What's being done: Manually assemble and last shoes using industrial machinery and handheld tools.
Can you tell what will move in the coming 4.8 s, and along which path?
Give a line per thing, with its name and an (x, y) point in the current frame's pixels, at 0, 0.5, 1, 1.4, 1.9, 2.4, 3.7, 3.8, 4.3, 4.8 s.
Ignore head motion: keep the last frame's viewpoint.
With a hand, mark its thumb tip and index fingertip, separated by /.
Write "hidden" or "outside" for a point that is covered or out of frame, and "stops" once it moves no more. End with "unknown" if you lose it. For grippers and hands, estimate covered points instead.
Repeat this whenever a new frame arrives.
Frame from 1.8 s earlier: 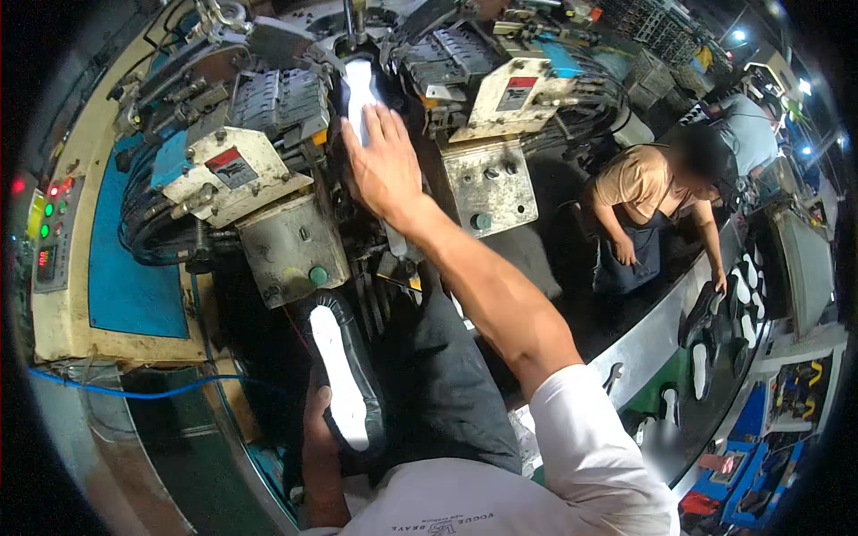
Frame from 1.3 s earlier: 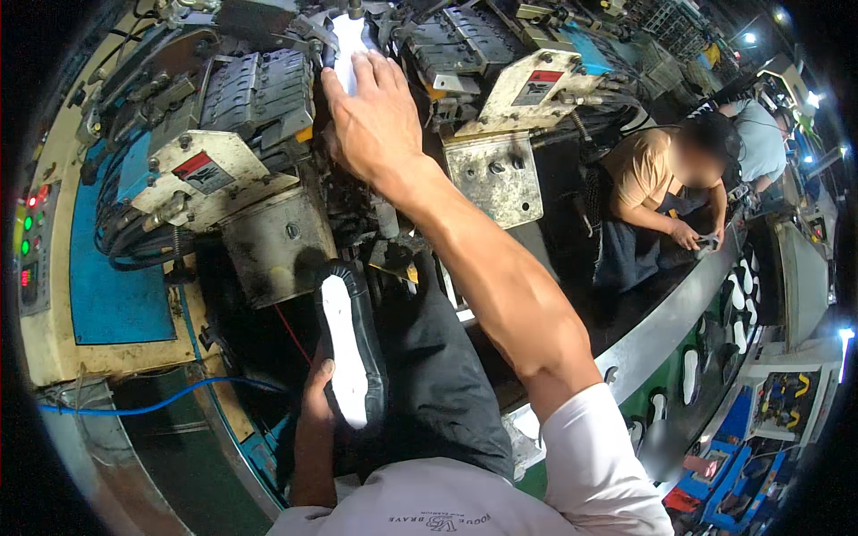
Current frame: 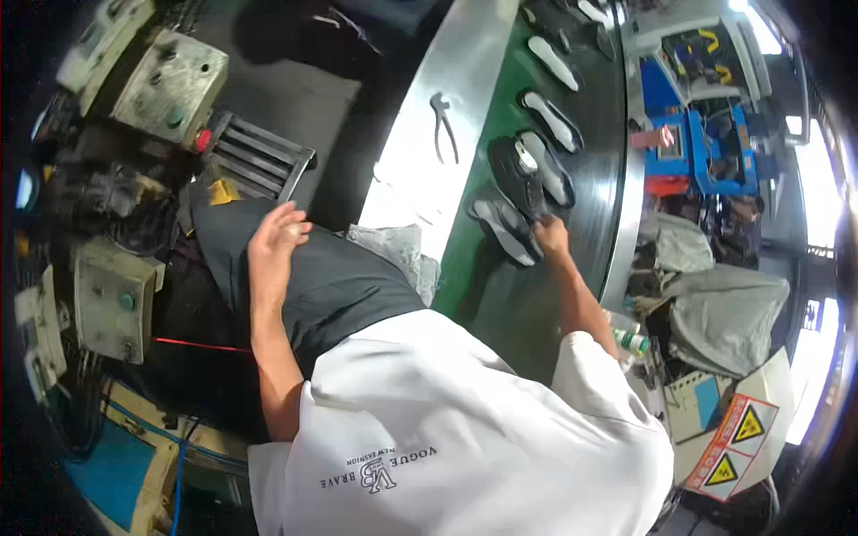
black shoe with white insole: (504, 228) (496, 220) (284, 254) (277, 272) (289, 259) (291, 266) (263, 260) (262, 251) (177, 173) (45, 186)
left hand: (290, 228)/(288, 211) (353, 216)/(348, 189) (227, 216)/(215, 190) (198, 243)/(199, 218) (229, 223)/(221, 204) (229, 242)/(226, 222) (218, 233)/(220, 220) (219, 228)/(226, 220) (51, 208)/(65, 192) (58, 370)/(66, 287)
right hand: (526, 226)/(533, 215) (493, 225)/(503, 216) (266, 251)/(272, 191) (220, 248)/(216, 203) (240, 226)/(235, 196) (243, 234)/(237, 205) (335, 306)/(290, 295) (330, 307)/(288, 294) (249, 242)/(200, 212) (89, 221)/(59, 205)

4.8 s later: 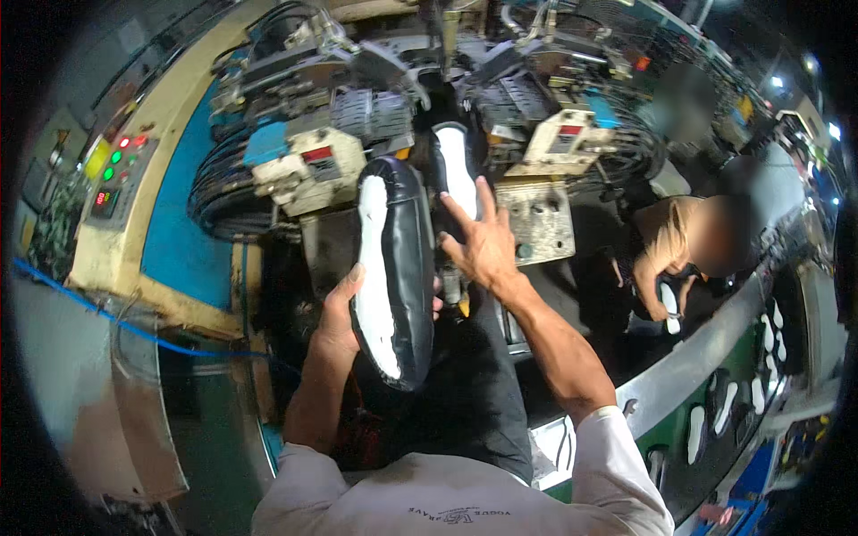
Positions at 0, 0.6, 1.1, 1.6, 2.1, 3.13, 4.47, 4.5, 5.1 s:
black shoe with white insole: (393, 272) (402, 308) (414, 259) (438, 307) (494, 380) (488, 394) (482, 394) stops
black shoe with white insole: (457, 174) (444, 172) (430, 127) (450, 147) stops
silver lasting pliers: (565, 439) (565, 439) (565, 439) (565, 439) (567, 436) (570, 430) (469, 416) (468, 416) (456, 417)
left hand: (358, 264)/(413, 250) (347, 290)/(425, 294) (389, 292)/(411, 284) (392, 316)/(444, 326) (451, 369)/(447, 341) (432, 385)/(433, 371) (436, 409)/(435, 374) (438, 414)/(435, 375) (435, 420)/(441, 382)
right hand: (448, 240)/(445, 197) (448, 223)/(433, 187) (426, 147)/(420, 120) (439, 277)/(441, 223) (472, 322)/(481, 276) (558, 429)/(573, 418) (463, 423)/(471, 436) (462, 423)/(471, 435) (468, 433)/(480, 437)

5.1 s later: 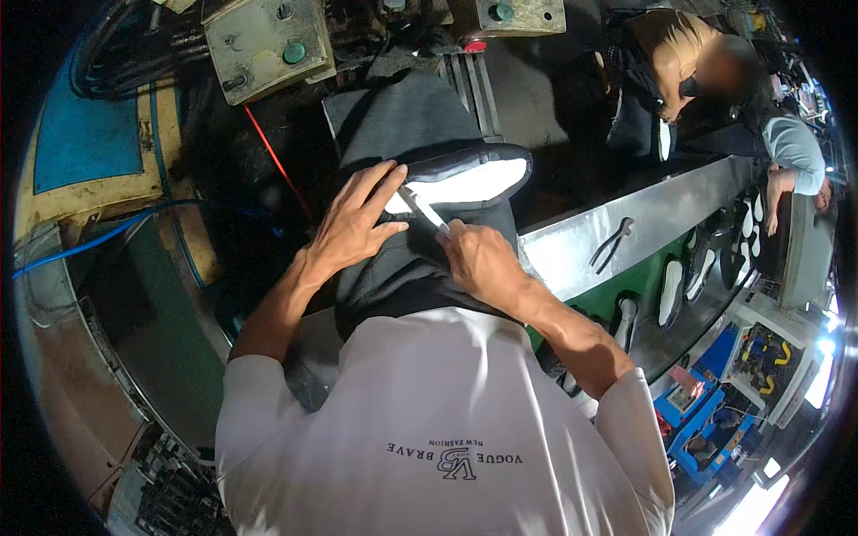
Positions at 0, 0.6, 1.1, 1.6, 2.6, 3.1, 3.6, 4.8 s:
black shoe with white insole: (459, 181) (453, 176) (446, 180) (425, 192) (427, 216) (228, 285) hidden hidden
black shoe with white insole: (566, 337) (566, 337) (566, 337) (566, 337) (566, 337) hidden hidden (590, 309)
silver lasting pliers: (428, 214) (434, 177) (412, 188) (494, 165) (456, 169) (552, 194) (559, 243) (571, 247)
left hand: (398, 226)/(402, 168) (397, 229)/(400, 190) (394, 228)/(380, 165) (383, 233)/(371, 170) (437, 245)/(400, 187) (243, 309)/(221, 292) (172, 203)/(169, 184) (538, 235)/(553, 205)
right hand: (445, 242)/(460, 247) (440, 206)/(456, 207) (427, 209)/(439, 216) (480, 180)/(500, 155) (481, 189)/(484, 173) (541, 214)/(544, 216) (537, 250)/(553, 242) (583, 326)/(568, 319)

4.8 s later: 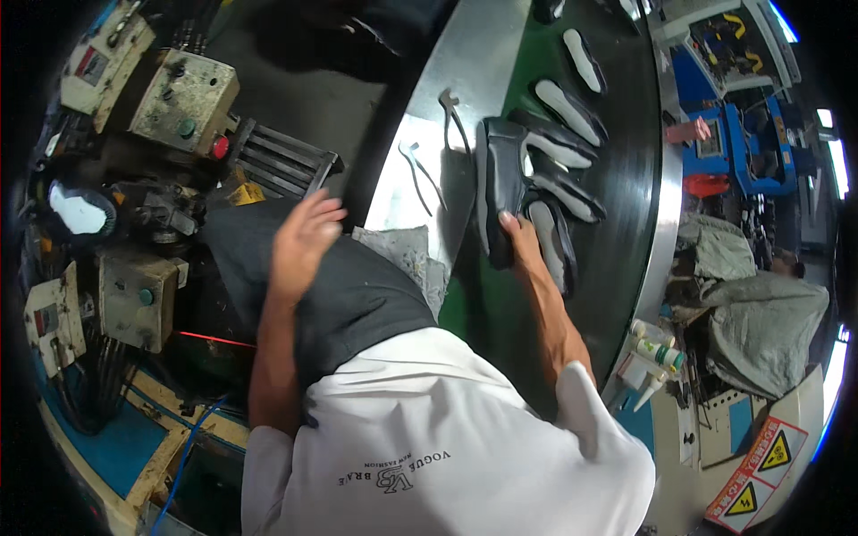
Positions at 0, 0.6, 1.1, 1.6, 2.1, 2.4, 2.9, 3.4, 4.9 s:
black shoe with white insole: (500, 190) (226, 256) (224, 311) (213, 307) (209, 300) (219, 304) (239, 299) (248, 290) (247, 252)
left hand: (332, 228)/(325, 191) (249, 274)/(237, 247) (196, 273)/(198, 243) (198, 275)/(193, 251) (208, 269)/(201, 249) (204, 281)/(199, 253) (216, 259)/(208, 235) (221, 266)/(215, 245) (217, 239)/(217, 227)
right hand: (501, 214)/(495, 217) (284, 222)/(291, 219) (243, 284)/(235, 235) (226, 282)/(213, 233) (222, 275)/(208, 240) (225, 252)/(223, 226) (230, 281)/(210, 227) (231, 270)/(216, 224) (320, 297)/(270, 281)

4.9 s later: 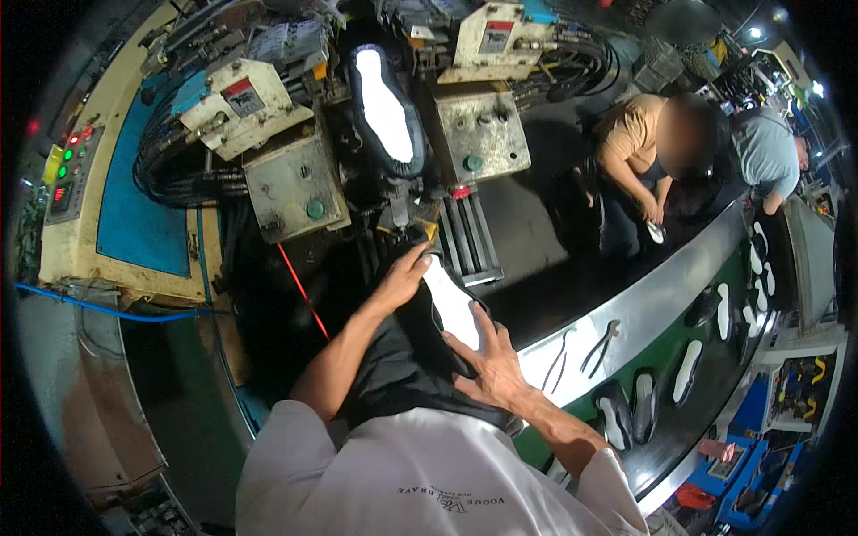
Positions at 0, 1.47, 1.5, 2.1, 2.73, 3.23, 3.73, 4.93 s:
black shoe with white insole: (385, 110) (337, 352) (339, 354) (365, 301) (370, 283) (357, 327) hidden hidden
black shoe with white insole: (452, 303) (383, 83) (380, 84) (366, 23) (376, 80) (386, 137) stops
left hand: (420, 254)/(424, 244) (296, 335)/(340, 329) (297, 336)/(341, 331) (338, 274)/(363, 282) (350, 269)/(359, 261) (348, 343)/(357, 327) (238, 320)/(237, 305) (535, 386)/(543, 345)
right hand: (459, 377)/(446, 336) (364, 164)/(368, 108) (366, 164)/(368, 109) (348, 86)/(351, 44) (361, 123)/(373, 96) (378, 261)/(380, 253) (500, 289)/(496, 282) (564, 393)/(558, 376)

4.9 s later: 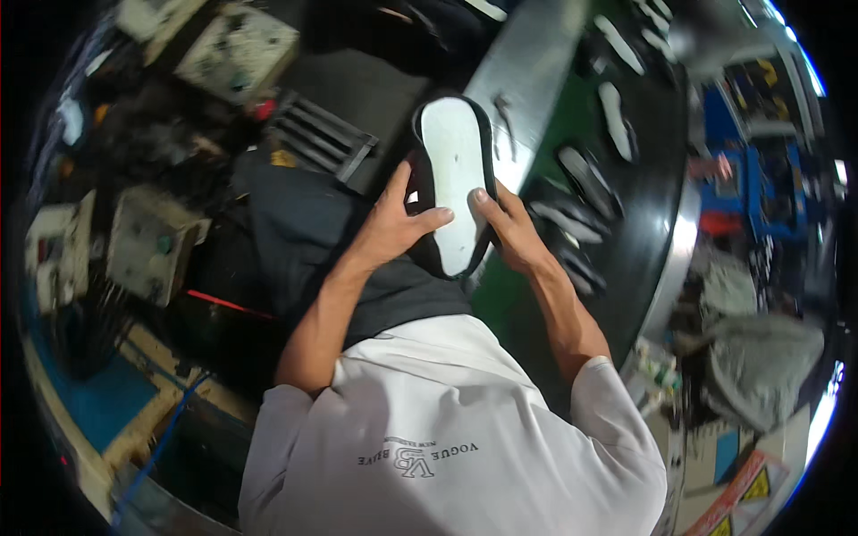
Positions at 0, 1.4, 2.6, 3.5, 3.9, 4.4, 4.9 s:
black shoe with white insole: (453, 185) (286, 252) (286, 252) (289, 257) (294, 256) (323, 235) (320, 232)
left hand: (439, 212)/(419, 165) (224, 226)/(226, 201) (232, 231)/(231, 203) (240, 233)/(234, 205) (251, 232)/(249, 194) (258, 221)/(264, 192) (271, 211)/(270, 189)
right hand: (478, 196)/(466, 184) (257, 228)/(247, 184) (254, 241)/(246, 193) (265, 231)/(247, 190) (278, 241)/(242, 182) (284, 203)/(270, 173) (279, 206)/(269, 172)

